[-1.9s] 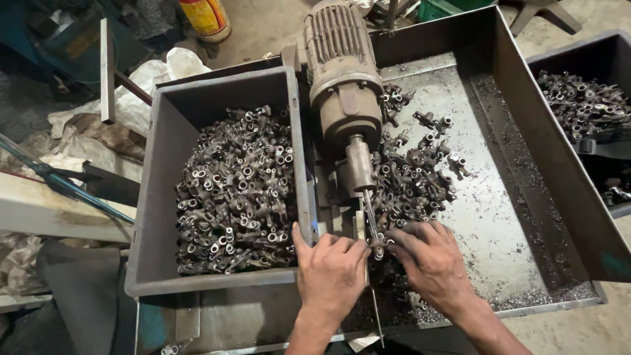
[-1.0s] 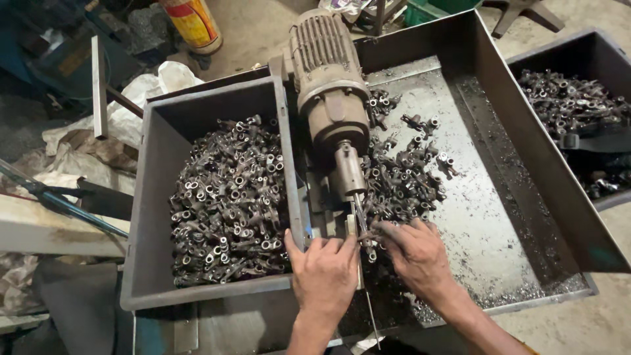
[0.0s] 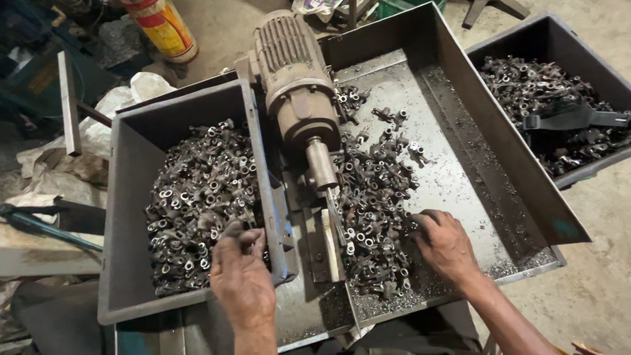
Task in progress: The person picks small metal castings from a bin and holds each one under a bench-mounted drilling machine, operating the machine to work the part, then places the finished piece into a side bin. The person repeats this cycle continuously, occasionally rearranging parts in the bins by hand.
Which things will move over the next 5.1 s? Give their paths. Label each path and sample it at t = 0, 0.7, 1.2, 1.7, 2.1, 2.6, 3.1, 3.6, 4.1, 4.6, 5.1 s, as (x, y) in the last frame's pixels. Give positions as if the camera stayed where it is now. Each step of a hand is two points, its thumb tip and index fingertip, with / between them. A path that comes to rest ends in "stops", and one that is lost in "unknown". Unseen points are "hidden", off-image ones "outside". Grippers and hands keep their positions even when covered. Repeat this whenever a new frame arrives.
small dark metal casting: hidden (351, 249) (349, 241) (347, 239) (347, 234) (343, 229) (352, 261) hidden hidden hidden hidden
small dark metal casting: hidden hidden hidden hidden hidden hidden hidden hidden (365, 253) (350, 241) (351, 243)
left hand: (242, 240)/(244, 232) (342, 259)/(340, 250) (337, 250)/(334, 243) (336, 250)/(331, 236) (334, 244)/(330, 233) (334, 241)/(329, 228) (335, 268)/(335, 261) (304, 242)/(301, 234) (349, 263)/(339, 250) (339, 251)/(337, 243) (337, 251)/(336, 243)
right hand: (416, 234)/(415, 217) (367, 250)/(360, 236) (364, 244)/(358, 226) (364, 241)/(357, 225) (362, 236)/(355, 220) (358, 229)/(351, 214) (375, 280)/(373, 257) (396, 252)/(392, 228) (381, 252)/(376, 240) (369, 242)/(363, 227) (357, 239)/(359, 227)

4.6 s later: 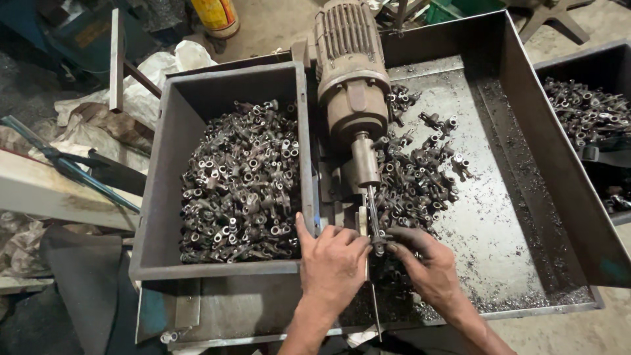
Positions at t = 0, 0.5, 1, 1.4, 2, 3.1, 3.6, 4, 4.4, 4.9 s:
small dark metal casting: (379, 243) (380, 245) (378, 243) (377, 238) (375, 228) hidden hidden hidden hidden hidden
small dark metal casting: hidden hidden hidden hidden hidden (389, 245) (385, 254) (378, 243) (376, 229) (378, 240)
left hand: (368, 250)/(366, 243) (366, 251)/(366, 242) (364, 254)/(365, 238) (362, 247)/(363, 233) (366, 243)/(363, 227) (365, 243)/(356, 222) (376, 261)/(370, 254) (366, 245)/(365, 238) (365, 240)/(364, 229) (370, 247)/(365, 244)
right hand: (396, 247)/(392, 231) (386, 242)/(390, 231) (385, 246)/(388, 233) (383, 238)/(385, 226) (386, 224)/(385, 213) (395, 250)/(391, 236) (404, 243)/(395, 248) (391, 231)/(387, 244) (387, 219)/(376, 237) (395, 228)/(382, 253)

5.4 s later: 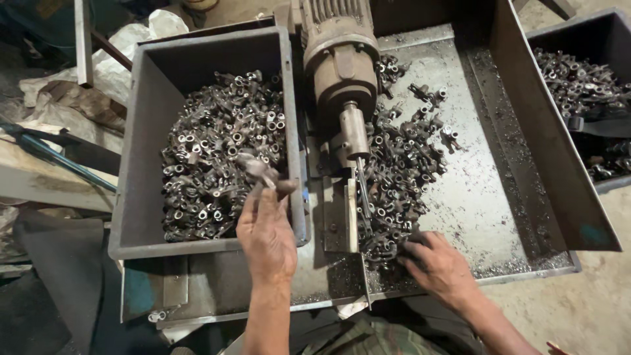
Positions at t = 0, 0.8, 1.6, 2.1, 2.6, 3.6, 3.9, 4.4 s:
small dark metal casting: hidden (371, 230) (365, 215) (362, 208) (355, 216) hidden hidden hidden
left hand: (281, 194)/(280, 181) (364, 242)/(351, 220) (356, 222)/(352, 210) (356, 218)/(351, 206) (347, 226)/(342, 215) (363, 236)/(355, 220) (357, 231)/(354, 220) (357, 218)/(353, 207)
right hand: (406, 262)/(405, 246) (386, 227)/(382, 216) (381, 216)/(377, 205) (379, 210)/(374, 198) (392, 242)/(390, 215) (380, 233)/(377, 218) (382, 228)/(376, 211) (380, 213)/(375, 202)

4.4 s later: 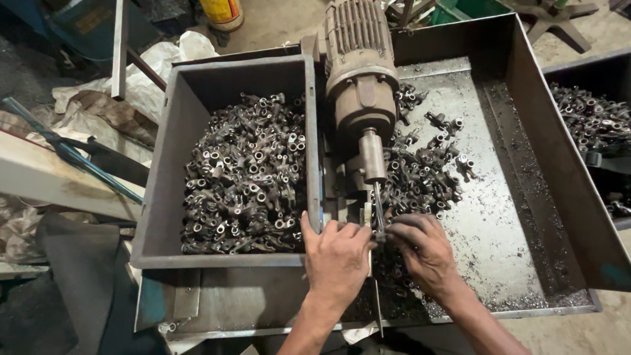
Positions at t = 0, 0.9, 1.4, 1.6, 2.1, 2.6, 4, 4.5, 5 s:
small dark metal casting: (380, 236) (377, 233) (299, 204) hidden hidden hidden hidden hidden hidden
small dark metal casting: hidden hidden hidden hidden (386, 248) (382, 238) (379, 222) (380, 245) hidden
left hand: (371, 242)/(368, 230) (367, 239)/(364, 231) (306, 223)/(308, 214) (290, 218)/(291, 203) (375, 257)/(370, 246) (367, 247)/(368, 242) (366, 235)/(365, 220) (367, 249)/(363, 243) (323, 220)/(318, 203)
right hand: (394, 238)/(390, 226) (390, 236)/(387, 224) (430, 291)/(419, 268) (429, 301)/(411, 276) (400, 255)/(395, 240) (399, 243)/(394, 226) (391, 225)/(389, 210) (415, 261)/(413, 255) (440, 295)/(449, 290)

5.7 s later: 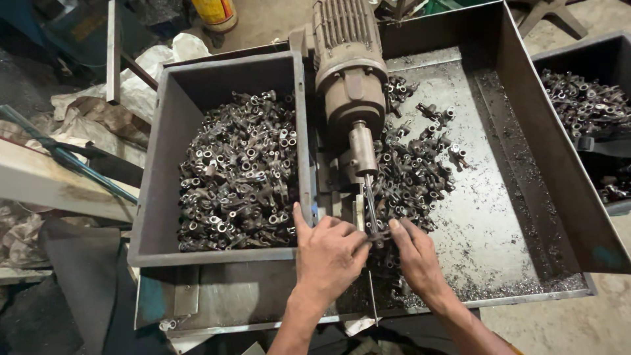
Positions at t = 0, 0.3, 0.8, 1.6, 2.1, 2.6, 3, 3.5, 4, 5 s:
small dark metal casting: (379, 239) (375, 231) (376, 229) (374, 223) (378, 238) hidden hidden hidden hidden hidden
left hand: (367, 246)/(363, 242) (364, 239)/(360, 234) (365, 237)/(362, 232) (361, 237)/(361, 220) (367, 243)/(361, 239) (332, 218)/(324, 197) (375, 256)/(360, 219) (369, 250)/(360, 226) (370, 239)/(360, 224) (368, 251)/(364, 239)
right hand: (396, 222)/(392, 238) (393, 226)/(388, 223) (383, 229)/(386, 219) (382, 221)/(382, 214) (394, 231)/(389, 229) (397, 242)/(401, 228) (393, 244)/(389, 232) (391, 245)/(389, 232) (388, 231)/(389, 224) (391, 245)/(391, 234)

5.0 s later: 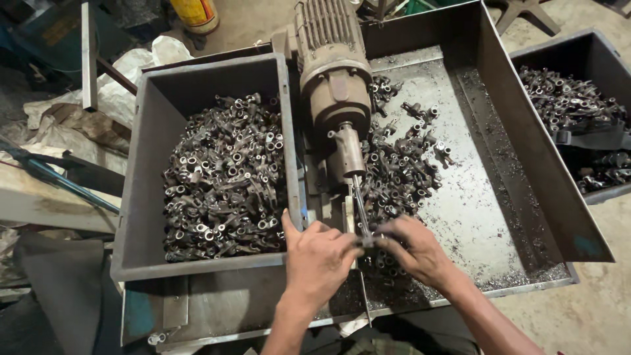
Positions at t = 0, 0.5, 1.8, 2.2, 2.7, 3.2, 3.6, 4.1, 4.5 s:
left hand: (358, 252)/(354, 240) (307, 226)/(306, 214) (355, 235)/(347, 231) (352, 234)/(350, 224) (351, 232)/(351, 221) (354, 230)/(351, 219) (357, 244)/(351, 239) (286, 213)/(285, 200) (343, 229)/(334, 213)
right hand: (381, 244)/(380, 233) (403, 247)/(404, 225) (381, 237)/(375, 226) (371, 221)/(369, 230) (374, 213)/(358, 226) (374, 208)/(358, 222) (379, 228)/(367, 247) (399, 294)/(409, 274) (401, 269)/(401, 262)

